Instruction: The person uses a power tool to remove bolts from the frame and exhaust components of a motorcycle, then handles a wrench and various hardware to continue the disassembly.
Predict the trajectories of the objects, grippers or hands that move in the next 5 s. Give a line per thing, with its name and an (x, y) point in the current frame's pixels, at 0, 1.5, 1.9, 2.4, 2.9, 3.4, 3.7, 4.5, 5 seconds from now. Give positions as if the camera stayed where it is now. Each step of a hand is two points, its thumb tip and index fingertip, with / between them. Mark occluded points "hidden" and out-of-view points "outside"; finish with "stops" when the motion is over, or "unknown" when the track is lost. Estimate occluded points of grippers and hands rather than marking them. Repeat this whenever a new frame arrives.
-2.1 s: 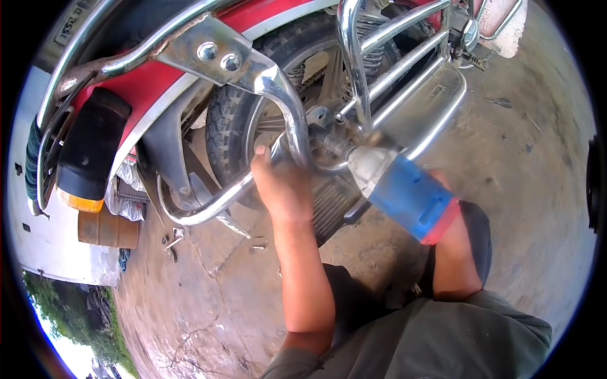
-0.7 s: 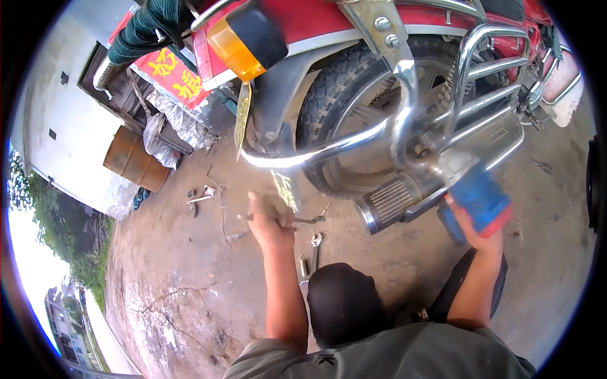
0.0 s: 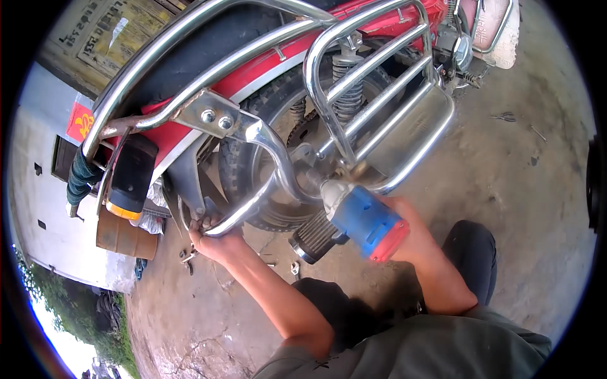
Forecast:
blue and red cordless impact wrench: (363, 218) (367, 213) (354, 213) (356, 214) (337, 223) (370, 221) (441, 213) (460, 210) (461, 211)
long double-ended ring wrench: hidden hidden hidden hidden hidden (240, 222) (243, 227) (242, 227) (239, 235)
dark metal socket: (314, 176) (315, 175) (307, 174) (309, 174) (302, 178) (321, 175) (406, 176) (436, 178) (437, 179)
left hand: (191, 218)/(196, 215) (193, 227)/(201, 219) (191, 228)/(202, 221) (193, 228)/(199, 218) (191, 226)/(204, 219) (190, 225)/(200, 213) (192, 226)/(194, 209) (193, 225)/(201, 212) (198, 224)/(212, 211)
right hand: (358, 231)/(351, 201) (377, 247)/(377, 210) (372, 241)/(371, 211) (370, 241)/(366, 202) (359, 240)/(360, 203) (384, 229)/(384, 216) (430, 215)/(432, 195) (452, 220)/(455, 209) (496, 221)/(499, 210)

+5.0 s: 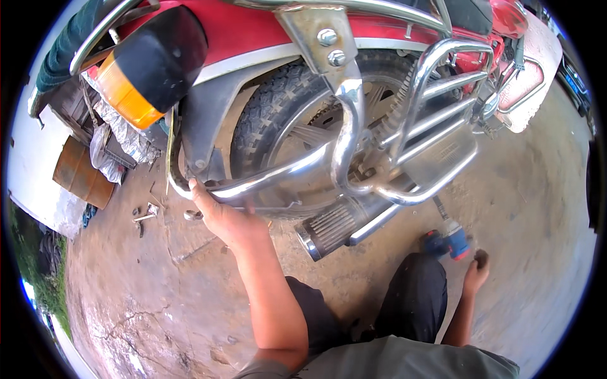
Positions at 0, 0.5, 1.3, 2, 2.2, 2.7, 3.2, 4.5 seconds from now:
long double-ended ring wrench: (237, 212) (273, 207) hidden hidden hidden (309, 201) hidden hidden
left hand: (189, 185)/(207, 174) (287, 197)/(279, 195) (315, 160)/(313, 145) (316, 161)/(309, 141) (317, 169)/(316, 146) (318, 178)/(328, 152) (325, 159)/(331, 141) (332, 157)/(330, 135)
right hand: (472, 257)/(477, 247) (295, 239)/(301, 200) (339, 219)/(338, 204) (337, 222)/(338, 207) (338, 222)/(338, 210) (340, 223)/(340, 213) (342, 223)/(341, 215) (336, 227)/(334, 219)

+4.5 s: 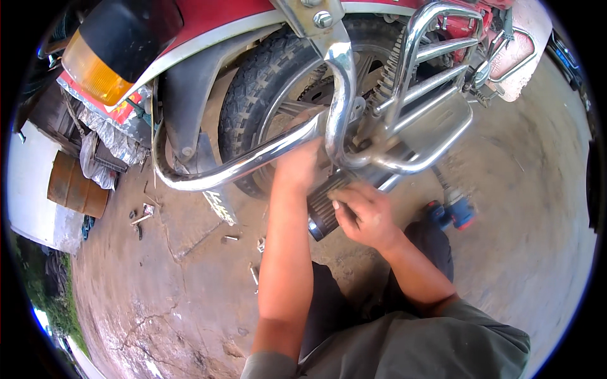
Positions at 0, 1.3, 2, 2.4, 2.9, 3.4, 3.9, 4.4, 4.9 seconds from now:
long double-ended ring wrench: hidden hidden hidden hidden (295, 178) (305, 281) (325, 273) stops
left hand: (330, 131)/(326, 108) (354, 116)/(366, 109) (329, 144)/(339, 135) (330, 152)/(338, 145) (330, 158)/(331, 156) (346, 277)/(345, 272) (349, 267)/(347, 264) (415, 191)/(416, 183) (346, 209)/(345, 206)
right hand: (339, 203)/(336, 195) (352, 202)/(346, 194) (360, 212)/(357, 198) (356, 208)/(353, 191) (352, 199)/(347, 191) (377, 196)/(364, 181) (443, 179)/(448, 166) (444, 224)/(453, 197) (445, 202)/(457, 179)

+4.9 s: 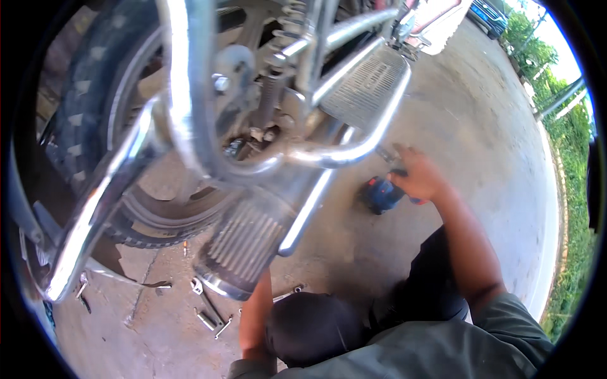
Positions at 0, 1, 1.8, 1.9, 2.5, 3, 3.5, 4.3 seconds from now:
blue and red cordless impact wrench: (391, 189) (391, 189) (391, 189) (391, 189) (391, 189) (410, 183) (475, 186) (480, 220)
dark metal socket: (384, 153) (384, 153) (384, 153) (384, 153) (384, 153) (379, 150) (426, 136) (274, 108)
left hand: (272, 216)/(270, 213) (228, 68)/(233, 62) (238, 74)/(253, 72) (230, 83)/(250, 69) (186, 75)/(212, 59) (147, 86)/(167, 66) (170, 78)/(189, 69) (208, 81)/(231, 74)
right hand: (391, 177)/(398, 146) (379, 154)/(385, 151) (380, 156)/(389, 149) (379, 154)/(388, 150) (414, 150)/(403, 139) (392, 192)/(395, 182) (438, 193)/(442, 177) (372, 207)/(386, 186)

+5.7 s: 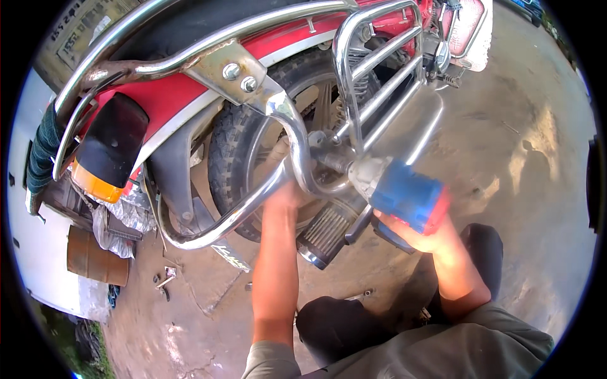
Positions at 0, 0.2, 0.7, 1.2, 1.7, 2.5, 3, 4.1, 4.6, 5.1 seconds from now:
blue and red cordless impact wrench: (401, 192) (408, 191) (403, 195) (392, 207) (396, 212) (395, 219) (396, 219) (395, 215) (395, 215) (390, 218)
left hand: (294, 142)/(300, 139) (302, 137)/(304, 133) (305, 227)/(301, 212) (245, 223)/(221, 212) (268, 205)/(247, 173) (294, 186)/(287, 165) (294, 191)/(292, 174) (294, 187)/(291, 168) (295, 185)/(292, 165) (298, 185)/(293, 161)
right hand: (382, 216)/(383, 200) (385, 214)/(386, 201) (384, 217)/(387, 198) (382, 225)/(371, 192) (389, 222)/(372, 197) (394, 212)/(380, 195) (395, 212)/(384, 201) (396, 215)/(380, 186) (393, 219)/(377, 184) (388, 219)/(377, 192)

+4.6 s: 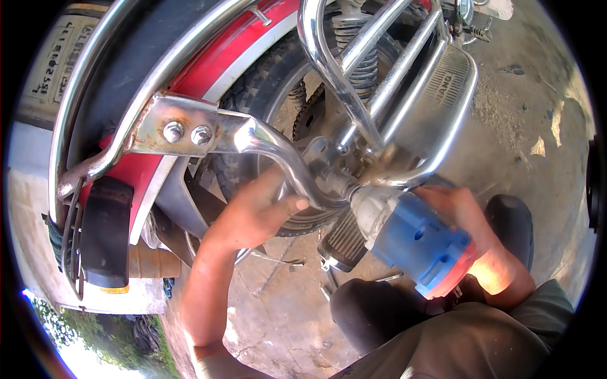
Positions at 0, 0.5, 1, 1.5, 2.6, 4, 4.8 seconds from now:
blue and red cordless impact wrench: (414, 237) (412, 232) (476, 198) (489, 214) (496, 280) (494, 235) (463, 166)
long double-ended ring wrench: (387, 278) (387, 278) (387, 278) (387, 278) hidden (425, 218) (305, 164)
dark metal socket: (335, 180) (333, 182) (332, 182) (331, 183) (331, 183) (347, 186) (269, 123)
left hand: (305, 201)/(300, 174) (308, 201)/(301, 169) (284, 210)/(276, 187) (399, 279)/(394, 266) (355, 271)/(353, 271) (374, 188)/(435, 178) (253, 189)/(270, 182)
right hand: (410, 245)/(396, 196) (408, 237)/(399, 200) (438, 203)/(432, 184) (453, 227)/(449, 200) (462, 290)/(459, 236) (452, 258)/(452, 238) (400, 194)/(399, 181)

